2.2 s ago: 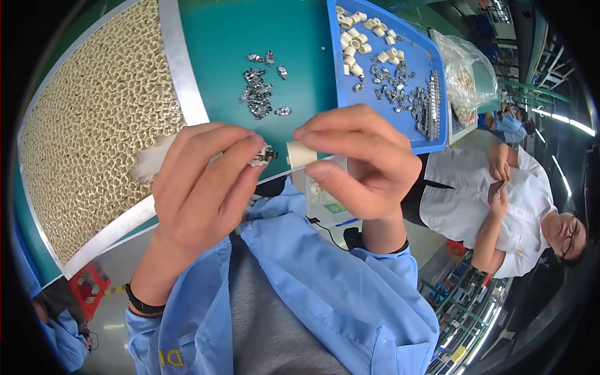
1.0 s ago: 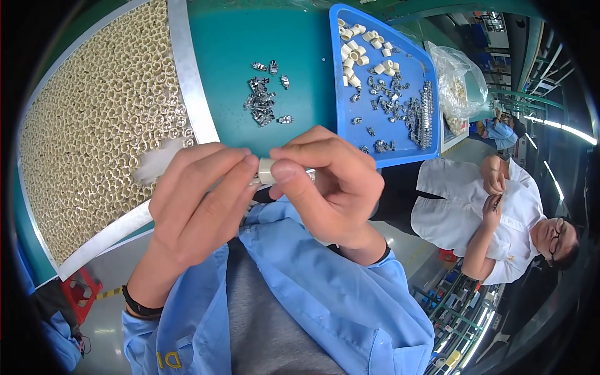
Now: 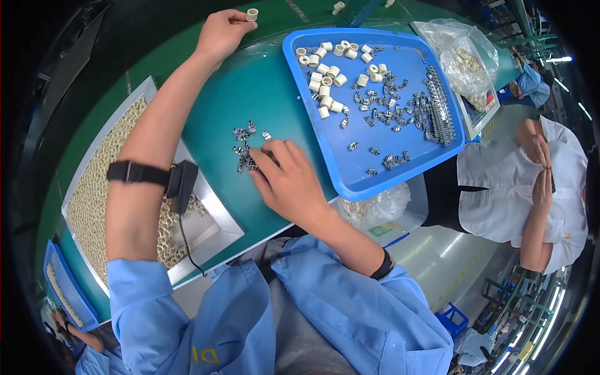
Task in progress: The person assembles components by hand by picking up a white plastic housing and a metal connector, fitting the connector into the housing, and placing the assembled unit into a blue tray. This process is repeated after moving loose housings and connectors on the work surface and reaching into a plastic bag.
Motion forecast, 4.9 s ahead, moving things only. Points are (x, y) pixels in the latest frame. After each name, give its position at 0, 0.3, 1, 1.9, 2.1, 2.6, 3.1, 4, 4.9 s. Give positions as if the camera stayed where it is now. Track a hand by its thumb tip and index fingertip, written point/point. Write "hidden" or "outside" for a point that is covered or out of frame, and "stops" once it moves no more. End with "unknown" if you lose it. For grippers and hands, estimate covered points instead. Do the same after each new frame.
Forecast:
small cream plastic base: hidden hidden hidden (208, 241) (207, 253) (208, 257) (213, 230) (248, 234) hidden
metal connector: hidden hidden (262, 165) (229, 232) (213, 256) (209, 258) (213, 229) (251, 229) hidden
white plastic sleeve: hidden hidden hidden hidden hidden hidden (332, 109) (258, 232) (242, 162)
left hand: (252, 26)/(248, 23) (257, 28)/(250, 27) (201, 228)/(194, 219) (212, 242)/(199, 239) (209, 248)/(193, 244) (212, 253)/(197, 249) (217, 233)/(208, 221) (247, 231)/(239, 222) (241, 173)/(235, 155)
right hand: (259, 173)/(256, 157) (265, 173)/(262, 161) (272, 164)/(260, 154) (239, 228)/(237, 218) (223, 255)/(221, 246) (223, 262)/(218, 255) (332, 126)/(329, 113) (270, 237)/(252, 224) (267, 194)/(248, 155)

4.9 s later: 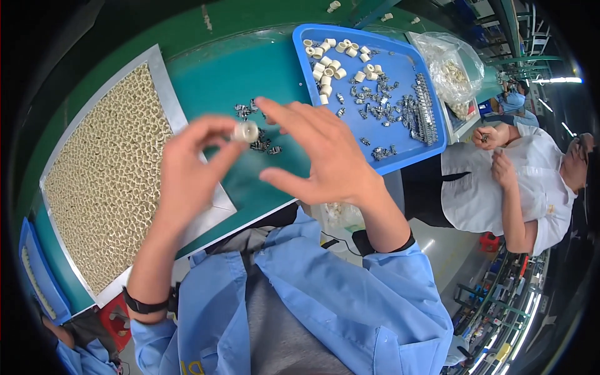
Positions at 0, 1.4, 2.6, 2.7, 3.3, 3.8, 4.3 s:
small cream plastic base: hidden (189, 178) (204, 214) (204, 217) (197, 233) (201, 241) (200, 203)
metal connector: hidden hidden (249, 176) (247, 177) (203, 235) (198, 241) (202, 202)
left hand: (243, 144)/(238, 124) (189, 184)/(185, 170) (209, 219)/(198, 205) (211, 222)/(201, 206) (204, 233)/(189, 221) (208, 237)/(191, 228) (203, 210)/(195, 193)
right hand: (270, 166)/(258, 121) (270, 141)/(264, 136) (262, 176)/(256, 170) (261, 177)/(254, 172) (220, 238)/(210, 229) (215, 246)/(204, 238) (283, 150)/(279, 125)

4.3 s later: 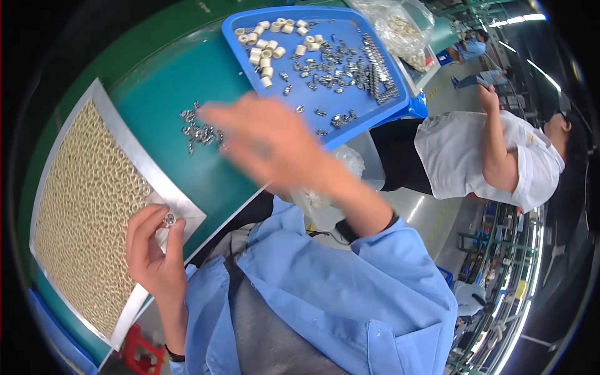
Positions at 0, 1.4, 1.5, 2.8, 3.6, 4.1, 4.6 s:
small cream plastic base: (169, 220) (181, 228) (180, 229) hidden hidden hidden hidden
metal connector: (170, 218) (184, 221) (182, 222) hidden hidden hidden hidden
white plastic sleeve: hidden (190, 216) (188, 217) (160, 30) hidden hidden hidden
left hand: (174, 225)/(161, 212) (180, 231)/(164, 220) (180, 231)/(163, 222) (159, 43)/(156, 39) (188, 14)/(185, 12) (146, 218)/(141, 210) (148, 222)/(145, 219)
right hand: (231, 144)/(220, 121) (199, 217)/(183, 198) (196, 219)/(182, 200) (211, 141)/(206, 119) (214, 136)/(214, 130) (220, 134)/(214, 126) (219, 141)/(209, 133)

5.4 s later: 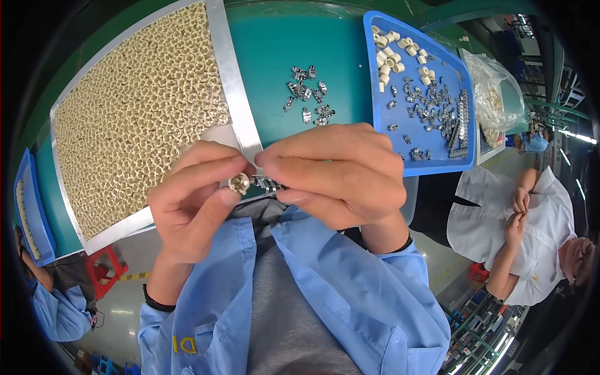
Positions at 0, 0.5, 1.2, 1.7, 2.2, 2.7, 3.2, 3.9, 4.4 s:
small cream plastic base: (239, 184) (247, 194) (236, 167) (235, 152) (323, 162) (341, 228) (335, 237) hidden hidden
metal connector: (267, 184) (255, 195) (237, 165) (237, 150) (330, 163) (344, 226) (337, 235) hidden hidden
white plastic sleeve: hidden hidden hidden (425, 75) (353, 162) (342, 222) (337, 227) (317, 121) outside
left hand: (235, 200)/(237, 164) (239, 207)/(245, 171) (232, 181)/(233, 136) (226, 163)/(231, 136) (312, 167)/(323, 144) (331, 230)/(347, 219) (331, 242)/(343, 227) (327, 157)/(327, 132) outside
right hand: (274, 191)/(272, 164) (267, 202)/(263, 183) (407, 88)/(406, 73) (428, 82)/(430, 77) (374, 176)/(383, 156) (357, 245)/(373, 233) (350, 252)/(361, 246) (347, 214)/(372, 180) (358, 210)/(366, 205)

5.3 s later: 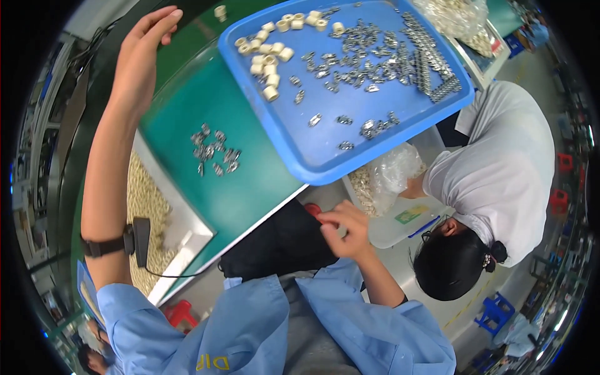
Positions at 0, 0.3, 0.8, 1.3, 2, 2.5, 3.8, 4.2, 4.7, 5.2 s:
small cream plastic base: hidden hidden (173, 247) (175, 246) (198, 228) hidden (250, 269) (252, 272) (256, 268) (229, 238)
metal connector: hidden hidden hidden (240, 172) (259, 210) hidden (282, 289) (260, 281) (258, 270) (230, 238)
left hand: (172, 17)/(176, 13) (134, 215)/(129, 193) (174, 256)/(170, 247) (175, 252)/(173, 245) (192, 235)/(190, 226) (204, 226)/(199, 218) (257, 269)/(246, 263) (257, 268)/(245, 265) (260, 264)/(251, 260) (234, 234)/(230, 225)
right hand: (326, 222)/(321, 219) (249, 177)/(235, 167) (245, 170)/(237, 164) (240, 173)/(233, 166) (258, 218)/(260, 215) (376, 212)/(379, 210) (283, 294)/(292, 291) (261, 285)/(268, 283) (261, 272)/(262, 272) (340, 157)/(339, 145)

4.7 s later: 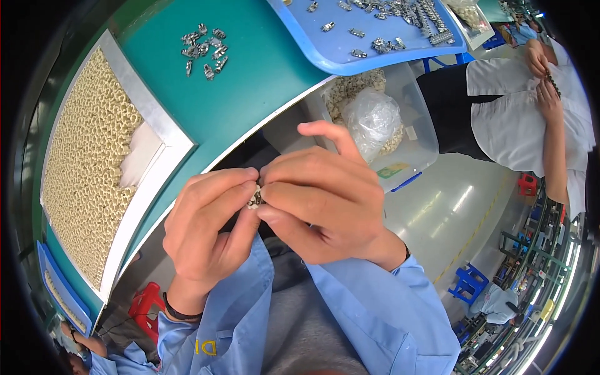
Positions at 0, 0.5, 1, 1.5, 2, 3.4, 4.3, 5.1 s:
small cream plastic base: (253, 199) (212, 144) (177, 92) (202, 69) (209, 57) hidden hidden hidden
metal connector: (259, 197) (215, 139) (181, 89) (204, 66) (223, 49) hidden hidden hidden
left hand: (258, 197)/(248, 180) (220, 142)/(219, 114) (181, 103)/(177, 76) (213, 84)/(205, 49) (220, 69)/(208, 32) outside unknown
right hand: (263, 204)/(269, 196) (371, 54)/(368, 44) outside outside (266, 23)/outside (362, 10)/outside outside (259, 69)/(244, 60)

